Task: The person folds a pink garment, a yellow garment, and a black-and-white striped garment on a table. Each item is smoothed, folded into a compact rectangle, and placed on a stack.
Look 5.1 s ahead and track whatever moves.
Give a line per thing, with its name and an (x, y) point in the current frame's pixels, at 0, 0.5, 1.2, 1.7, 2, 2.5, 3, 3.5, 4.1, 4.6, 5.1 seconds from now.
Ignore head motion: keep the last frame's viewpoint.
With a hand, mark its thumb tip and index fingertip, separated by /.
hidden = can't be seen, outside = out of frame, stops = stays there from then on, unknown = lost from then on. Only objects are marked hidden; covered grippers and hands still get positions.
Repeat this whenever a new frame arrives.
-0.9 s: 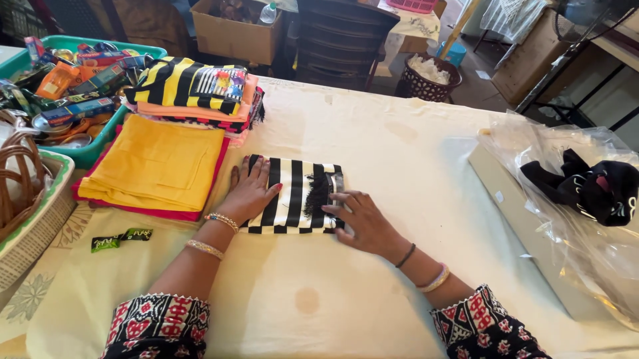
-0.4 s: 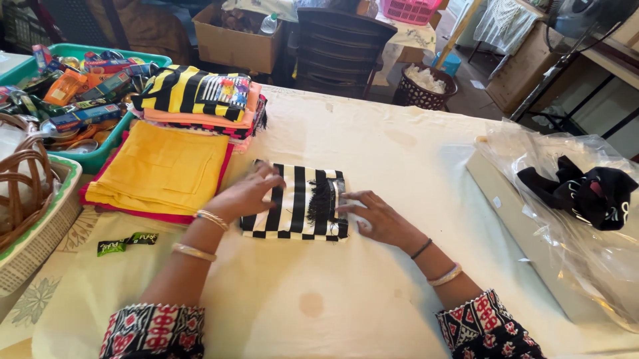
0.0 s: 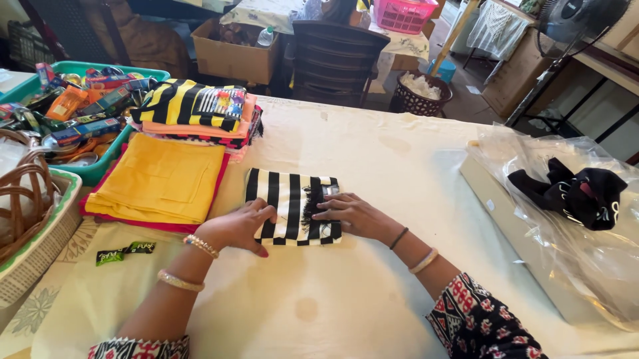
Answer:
black-and-white striped garment: (293, 207) (289, 184) (302, 218) (301, 196) (255, 108) (213, 113) (214, 113) (198, 115) stops
left hand: (264, 258)/(273, 221) (257, 213)/(259, 194) (275, 218)/(263, 180) (270, 218)/(272, 166) (217, 116)/(230, 74) (169, 118)/(175, 101) (227, 110)/(213, 95) (240, 94)/(229, 89) (245, 86)/(240, 89) (234, 106)/(216, 95) (251, 112)/(240, 98)
right hand: (342, 225)/(313, 216) (321, 171)/(313, 162) (332, 190)/(335, 173) (330, 203)/(316, 172) (287, 122)/(280, 91) (248, 126)/(252, 106) (260, 151)/(261, 129) (329, 241)/(318, 216) stops

